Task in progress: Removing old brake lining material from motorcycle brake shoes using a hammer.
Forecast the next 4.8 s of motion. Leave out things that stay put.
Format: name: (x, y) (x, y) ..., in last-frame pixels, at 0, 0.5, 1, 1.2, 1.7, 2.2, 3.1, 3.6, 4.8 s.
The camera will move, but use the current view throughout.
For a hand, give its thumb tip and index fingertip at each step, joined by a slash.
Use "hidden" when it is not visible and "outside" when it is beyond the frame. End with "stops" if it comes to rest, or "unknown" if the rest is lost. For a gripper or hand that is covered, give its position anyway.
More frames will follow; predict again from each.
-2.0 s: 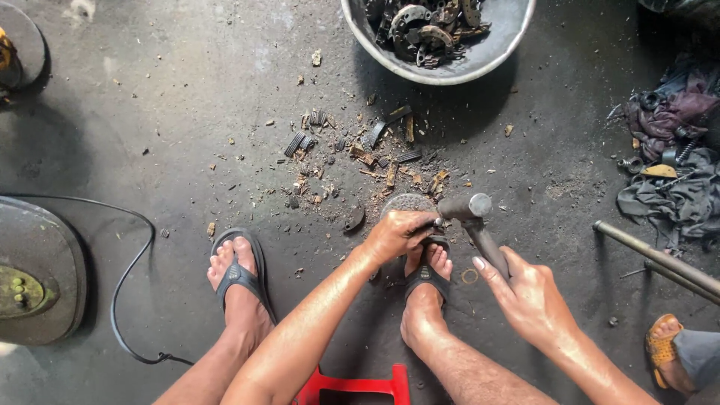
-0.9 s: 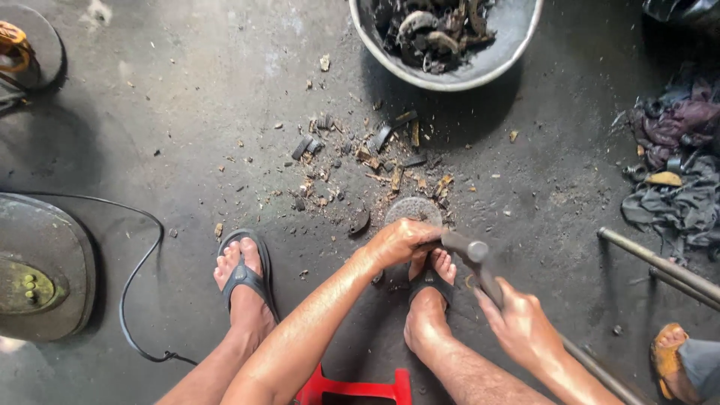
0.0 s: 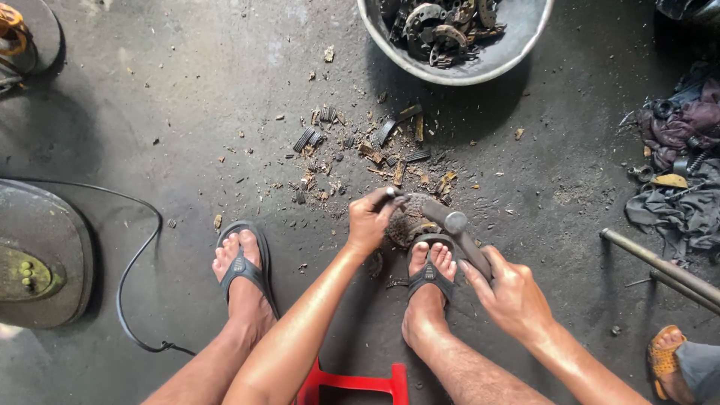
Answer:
metal hammer: (467, 246) (443, 225) (417, 256) (433, 248) (513, 225) (523, 209) (509, 215) (515, 218) (489, 254)
short steel chisel: (385, 199) (347, 192) (337, 191) (356, 207) (406, 227) (483, 140) (412, 214) (400, 201) (416, 235)
curved brake shoe: (419, 232) (419, 232) (419, 232) (422, 232) (431, 231) (536, 142) hidden hidden hidden
curved brake shoe: (375, 264) (375, 264) (375, 264) (375, 264) (375, 264) (375, 264) (427, 214) (425, 226) (425, 226)
left hand: (400, 198)/(399, 190) (353, 191)/(353, 188) (343, 187)/(346, 185) (370, 204)/(366, 200) (422, 249)/(416, 227) (515, 156)/(490, 144) (418, 221)/(415, 205) (406, 204)/(404, 192) (417, 241)/(423, 226)
right hand: (465, 269)/(478, 261) (438, 251)/(456, 256) (424, 276)/(437, 239) (429, 269)/(439, 269) (508, 239)/(524, 251) (476, 243)/(489, 254) (485, 245)/(495, 256) (508, 243)/(518, 254) (484, 270)/(497, 262)

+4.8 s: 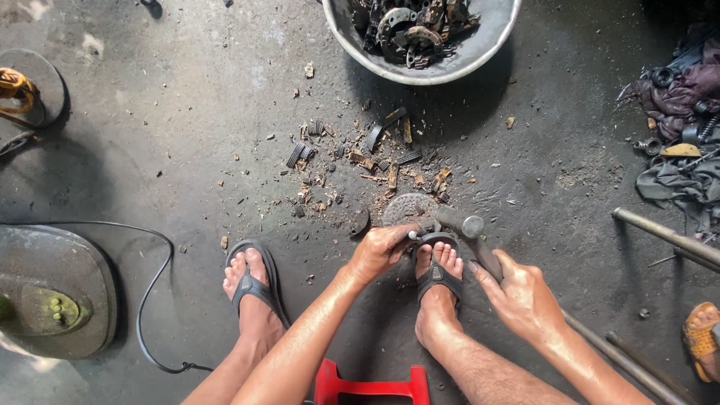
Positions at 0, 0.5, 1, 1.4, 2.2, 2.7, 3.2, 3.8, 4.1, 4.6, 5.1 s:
metal hammer: (481, 251) (435, 255) (448, 252) (451, 251) (441, 249) (432, 248) (415, 230) (435, 226) (429, 235) (416, 238) (425, 232)
short steel chisel: (408, 237) (400, 244) (403, 230) (405, 232) (404, 232) (399, 235) (403, 232) (404, 231) (404, 232) (399, 237) (392, 233)
left hand: (411, 243)/(414, 228) (406, 247)/(415, 231) (402, 238)/(407, 221) (406, 238)/(411, 219) (407, 237)/(406, 221) (406, 235)/(409, 222) (409, 230)/(405, 231) (406, 234)/(409, 221) (407, 237)/(405, 229) (415, 239)/(404, 232) (400, 231)/(402, 220)
right hand: (476, 269)/(491, 258) (444, 279)/(453, 257) (451, 276)/(465, 259) (451, 274)/(467, 257) (443, 270)/(457, 257) (436, 269)/(454, 250) (416, 258)/(439, 249) (437, 248)/(454, 234) (431, 257)/(450, 248) (425, 264)/(446, 255) (422, 257)/(439, 234)

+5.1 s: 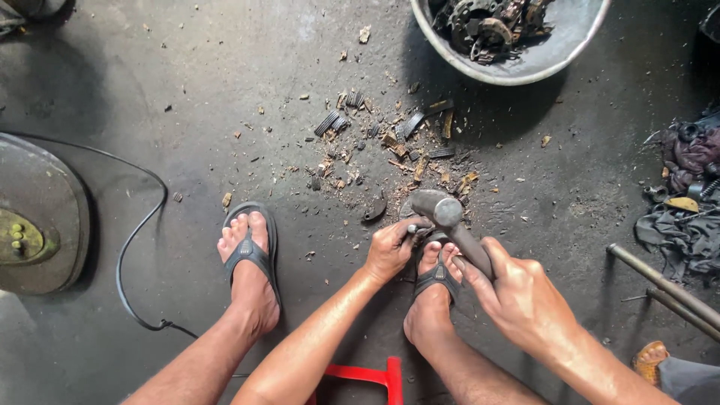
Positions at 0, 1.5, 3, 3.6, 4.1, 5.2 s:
metal hammer: (466, 241) (500, 246) (495, 254) (488, 278) (502, 261) (497, 258)
short steel chisel: (409, 232) (439, 226) (443, 231) (433, 231) (444, 231) (443, 222)
left hand: (417, 231)/(423, 221) (436, 233)/(452, 219) (433, 241)/(449, 229) (426, 236)/(444, 220) (434, 237)/(453, 226) (441, 228)/(444, 221)
right hand: (462, 267)/(478, 245) (495, 272)/(513, 264) (492, 279)/(508, 267) (484, 297)/(498, 287) (496, 284)/(511, 282) (494, 280)/(504, 281)

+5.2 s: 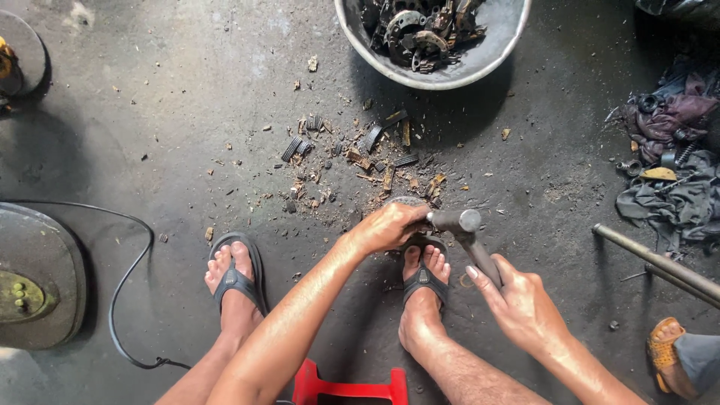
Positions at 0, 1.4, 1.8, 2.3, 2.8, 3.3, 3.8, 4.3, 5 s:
metal hammer: (476, 250) (471, 233) (473, 236) (499, 199) (493, 209) (497, 214) (490, 230) (506, 218) (500, 210)
short steel chisel: (423, 222) (398, 214) (415, 219) (433, 209) (436, 207) (424, 215) (355, 208) (392, 230) (364, 225)
left hand: (422, 227)/(424, 220) (405, 218)/(411, 206) (418, 229)/(425, 216) (430, 221)/(437, 209) (434, 218)/(440, 200) (424, 225)/(429, 215) (363, 213)/(367, 206) (411, 242)/(408, 223) (373, 235)/(357, 216)
right hand: (474, 272)/(487, 272) (466, 250)/(479, 253) (468, 257)/(480, 260) (487, 224)/(499, 224) (495, 217)/(500, 232) (482, 239)/(491, 248) (489, 247)/(506, 257) (500, 233)/(517, 240) (501, 226)/(512, 228)

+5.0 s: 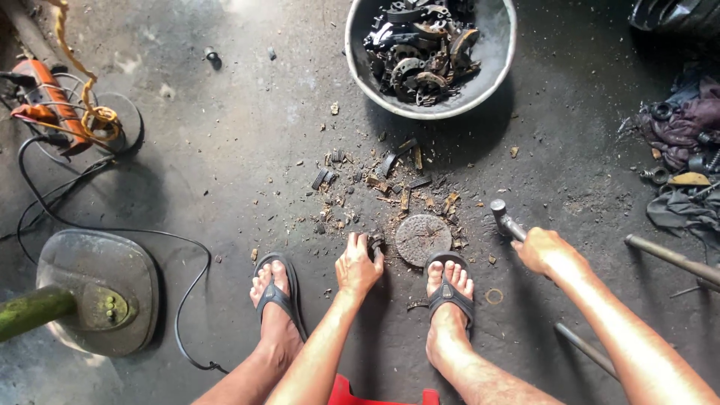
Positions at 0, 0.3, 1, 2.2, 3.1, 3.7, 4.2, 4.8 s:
metal hammer: (513, 227) (510, 232) (510, 228) (432, 232) (437, 246) (496, 235) (505, 232) (495, 228)
short steel chisel: (372, 244) (374, 233) (372, 231) (338, 222) (352, 218) (379, 232) (425, 265) (370, 231)
dark curved brake shoe: hidden hidden (375, 237) (408, 250) (408, 250) (408, 250) (440, 262) (380, 224)
left hand: (380, 253)/(366, 236) (387, 233)/(377, 235) (374, 241)/(375, 224) (345, 224)/(345, 214) (355, 217)/(358, 209) (382, 238)/(376, 229) (437, 276)/(423, 251) (380, 237)/(365, 234)
right hand: (514, 243)/(530, 246) (514, 248)/(530, 250) (513, 243)/(528, 244) (428, 247)/(443, 247) (433, 261)/(443, 271) (487, 245)/(502, 252) (500, 244)/(523, 259) (495, 243)/(509, 242)

